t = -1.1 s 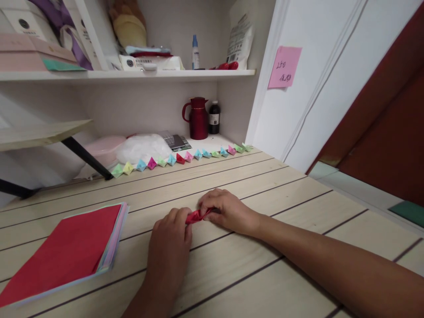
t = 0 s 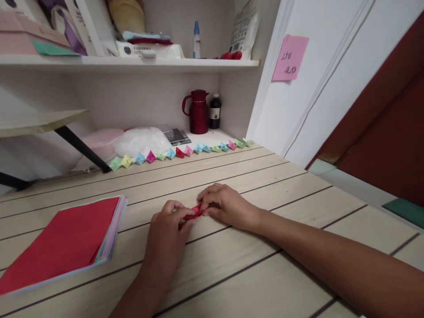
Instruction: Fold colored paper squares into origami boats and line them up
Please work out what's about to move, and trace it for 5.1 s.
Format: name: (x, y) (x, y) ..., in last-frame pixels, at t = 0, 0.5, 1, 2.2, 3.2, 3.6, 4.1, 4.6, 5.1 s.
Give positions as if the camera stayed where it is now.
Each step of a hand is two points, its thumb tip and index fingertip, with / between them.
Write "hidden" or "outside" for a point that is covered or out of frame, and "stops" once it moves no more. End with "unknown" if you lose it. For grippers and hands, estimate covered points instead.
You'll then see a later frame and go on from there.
left hand: (190, 219)/(196, 215) (188, 218)/(191, 217) (187, 222)/(191, 223) (188, 222)/(194, 218) (188, 221)/(195, 219) (190, 221)/(191, 227) (188, 221)/(193, 213) (186, 218)/(189, 204) (191, 231)/(196, 226)
right hand: (204, 211)/(202, 214) (203, 216)/(200, 213) (207, 215)/(206, 214) (205, 218)/(200, 212) (204, 218)/(202, 212) (205, 214)/(205, 213) (198, 221)/(197, 217) (198, 217)/(196, 212) (209, 209)/(203, 202)

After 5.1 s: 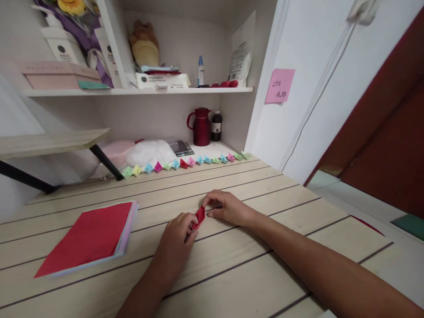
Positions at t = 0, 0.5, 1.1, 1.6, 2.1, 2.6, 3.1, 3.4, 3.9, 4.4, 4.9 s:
left hand: (194, 233)/(198, 229) (200, 231)/(203, 233) (202, 230)/(203, 235) (200, 233)/(198, 217) (200, 234)/(203, 229) (200, 235)/(202, 223) (201, 235)/(203, 232) (202, 232)/(207, 234) (185, 215)/(187, 205) (191, 224)/(198, 208) (193, 224)/(201, 211)
right hand: (209, 215)/(204, 209) (207, 208)/(204, 207) (206, 212)/(204, 215) (205, 210)/(203, 214) (203, 211)/(198, 215) (210, 203)/(204, 202) (212, 204)/(203, 203) (209, 201)/(201, 201) (214, 207)/(208, 199) (213, 215)/(202, 200) (212, 210)/(204, 198)

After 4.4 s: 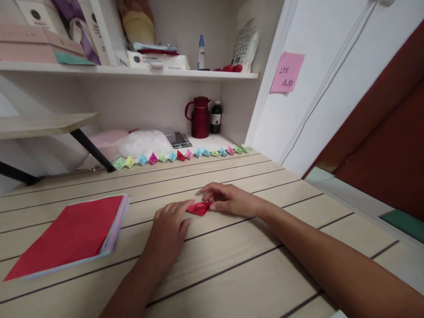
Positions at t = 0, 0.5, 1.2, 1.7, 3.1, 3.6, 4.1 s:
red origami paper boat: (199, 208) (200, 208) (208, 219) (208, 219) (209, 216) (208, 215) (207, 213)
left hand: (187, 219)/(195, 203) (188, 220)/(197, 205) (196, 226)/(200, 213) (198, 218)/(198, 212) (203, 227)/(205, 227) (201, 224)/(206, 226) (201, 222)/(205, 228)
right hand: (211, 210)/(199, 194) (210, 205)/(201, 192) (210, 192)/(205, 186) (216, 212)/(204, 199) (222, 225)/(223, 222) (219, 225)/(220, 223) (221, 224)/(219, 223)

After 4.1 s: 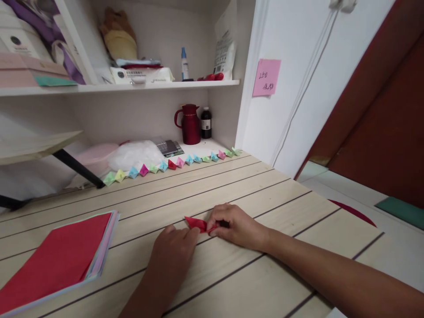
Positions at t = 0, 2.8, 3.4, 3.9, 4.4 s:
red origami paper boat: (197, 224) (242, 150) stops
right hand: (211, 235)/(209, 235) (249, 151)/(247, 151) (255, 150)/(255, 144) (242, 167)/(240, 169) (202, 218)/(199, 220)

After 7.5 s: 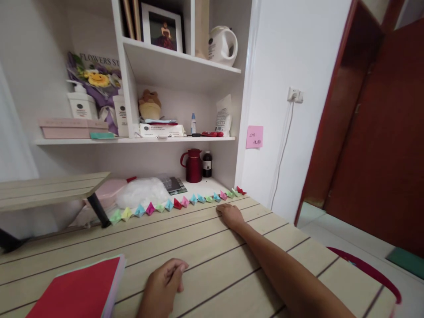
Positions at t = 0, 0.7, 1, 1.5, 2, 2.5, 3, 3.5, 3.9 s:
left hand: (187, 262)/(187, 270) (186, 264)/(188, 272) (184, 266)/(189, 273) (182, 268)/(187, 277) (182, 271)/(185, 284) (179, 272)/(180, 282) (181, 269)/(180, 280) (182, 289)/(187, 301) (188, 312)/outside
right hand: (222, 213)/(218, 214) (204, 217)/(201, 217) (195, 217)/(190, 215) (177, 227)/(176, 228) (164, 230)/(160, 231) (152, 229)/(151, 228) (143, 243)/(134, 243) (181, 292)/(172, 301) (201, 287)/(195, 299)

